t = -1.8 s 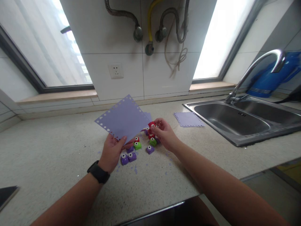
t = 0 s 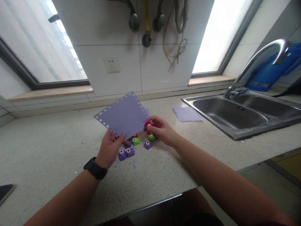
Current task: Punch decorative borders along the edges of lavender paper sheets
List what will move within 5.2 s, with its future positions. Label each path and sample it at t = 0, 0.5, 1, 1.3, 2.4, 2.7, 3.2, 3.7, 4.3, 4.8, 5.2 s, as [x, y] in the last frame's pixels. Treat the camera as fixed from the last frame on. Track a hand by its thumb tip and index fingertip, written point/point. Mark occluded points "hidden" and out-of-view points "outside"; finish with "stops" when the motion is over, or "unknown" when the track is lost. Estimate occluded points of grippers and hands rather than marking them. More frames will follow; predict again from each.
lavender paper sheet with punched border: [123, 117] [123, 134] [121, 131] [124, 131] [124, 133] [124, 132] [127, 121] [126, 127] [129, 128] stops
red craft punch: [148, 126] [150, 126] [148, 129] [148, 129] [147, 132] [147, 133] [149, 126] [150, 127] [152, 124] stops
left hand: [128, 134]/[122, 128] [124, 137]/[121, 134] unknown
right hand: [147, 128]/[146, 122] [146, 130]/[146, 122] [147, 132]/[144, 124] [148, 133]/[145, 127] [147, 135]/[142, 130] [147, 138]/[142, 131] [145, 133]/[144, 123] [148, 135]/[145, 123] [149, 130]/[149, 122] [149, 129]/[151, 122] [150, 129]/[152, 123]

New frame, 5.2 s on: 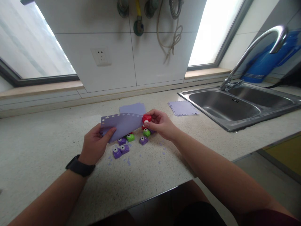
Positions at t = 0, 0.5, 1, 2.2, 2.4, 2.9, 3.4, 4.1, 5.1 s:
lavender paper sheet with punched border: [122, 126] [122, 126] [122, 127] [124, 128] [124, 128] [123, 126] [121, 123] [111, 116] [109, 116]
red craft punch: [147, 119] [148, 120] [148, 120] [151, 122] [151, 122] [151, 118] [154, 110] [148, 119] [135, 140]
left hand: [115, 128]/[113, 124] [116, 129]/[113, 124] [115, 129]/[113, 124] [117, 130]/[114, 126] [118, 130]/[114, 126] [116, 129]/[113, 123] [114, 126]/[111, 121] [106, 122]/[105, 116] [107, 124]/[102, 117]
right hand: [143, 125]/[146, 118] [144, 127]/[148, 119] [144, 126]/[149, 119] [145, 129]/[153, 122] [145, 130]/[153, 122] [146, 124]/[150, 117] [153, 110]/[153, 110] [145, 121]/[144, 118] [136, 140]/[138, 143]

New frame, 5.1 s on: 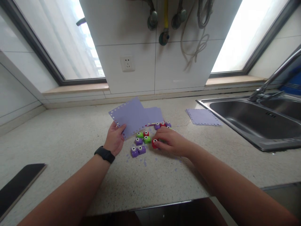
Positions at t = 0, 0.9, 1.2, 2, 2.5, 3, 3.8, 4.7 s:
lavender paper sheet with punched border: [130, 117] [130, 117] [130, 117] [132, 119] [134, 120] [134, 121] [139, 123] [142, 128]
red craft punch: [155, 143] [155, 149] [159, 151] [161, 149] stops
purple craft punch: [142, 149] [142, 149] [142, 149] [142, 149] [142, 152] [148, 145] [167, 117] [166, 118]
left hand: [128, 124]/[123, 117] [128, 125]/[124, 118] [128, 124]/[124, 118] [129, 125]/[125, 117] [129, 125]/[125, 117] [125, 122]/[125, 118] [133, 127]/[133, 121] [137, 130]/[135, 126]
right hand: [154, 143]/[155, 147] [154, 150]/[157, 149] [158, 152]/[161, 152] [153, 150]/[149, 145] [142, 159]/[143, 150] [148, 150]/[147, 144] [167, 118]/[172, 116] [166, 118]/[167, 116]

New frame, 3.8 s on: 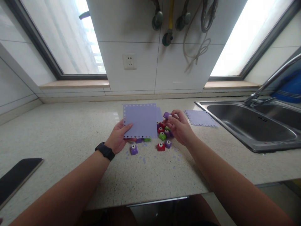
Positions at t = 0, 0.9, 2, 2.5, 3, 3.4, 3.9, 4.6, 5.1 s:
lavender paper sheet with punched border: [140, 121] [143, 126] [143, 128] [143, 128] [143, 128] [143, 129] [143, 130] [143, 131] [143, 127]
purple craft punch: [167, 116] [167, 117] [165, 121] [165, 121] [165, 122] [165, 122] [167, 124] [168, 124] [171, 119]
left hand: [134, 124]/[133, 118] [138, 128]/[136, 123] [139, 129]/[137, 124] [140, 130]/[137, 124] [140, 130]/[138, 124] [140, 131]/[137, 125] [140, 132]/[138, 127] [138, 131]/[137, 126] [139, 130]/[137, 124]
right hand: [168, 117]/[173, 116] [167, 117]/[167, 115] [163, 124]/[164, 118] [162, 123]/[163, 118] [162, 124]/[164, 118] [162, 125]/[166, 121] [163, 125]/[168, 123] [163, 126]/[169, 123] [168, 118]/[169, 118]

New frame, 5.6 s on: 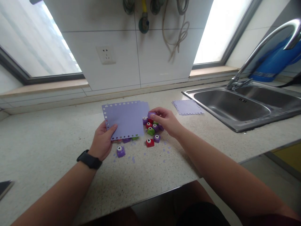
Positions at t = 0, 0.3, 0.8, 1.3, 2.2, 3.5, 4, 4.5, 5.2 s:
lavender paper sheet with punched border: [124, 120] [120, 118] [118, 117] [116, 116] [113, 114] [120, 116] stops
purple craft punch: [152, 116] [144, 131] [143, 141] [145, 142] stops
green craft punch: [135, 138] [135, 138] [135, 138] [135, 138] [135, 138] [138, 139] [150, 113] [152, 114] [154, 112]
left hand: [119, 125]/[117, 119] [117, 123]/[114, 117] [114, 122]/[111, 117] [113, 121]/[110, 116] [110, 121]/[107, 117] [113, 122]/[111, 116] stops
right hand: [149, 117]/[149, 114] [143, 135]/[142, 131] [143, 146]/[142, 141] [144, 148]/[142, 143] [138, 145]/[135, 138] [140, 141]/[137, 138] [147, 113]/[151, 111] [152, 110]/[154, 112] [155, 107]/[157, 110]

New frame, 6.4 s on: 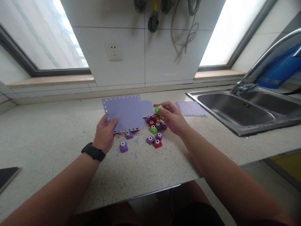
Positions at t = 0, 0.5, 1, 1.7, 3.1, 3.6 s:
lavender paper sheet with punched border: [123, 114] [124, 114] [124, 114] [124, 114] [132, 120] [132, 120]
left hand: [120, 119]/[117, 114] [120, 119]/[117, 114] [120, 119]/[118, 114] [120, 119]/[118, 114] [125, 124]/[123, 119] [126, 124]/[123, 119]
right hand: [160, 108]/[161, 108] [160, 107]/[160, 108] [160, 109]/[162, 110] [162, 107]/[161, 108] [156, 112]/[157, 109] [155, 116]/[158, 108]

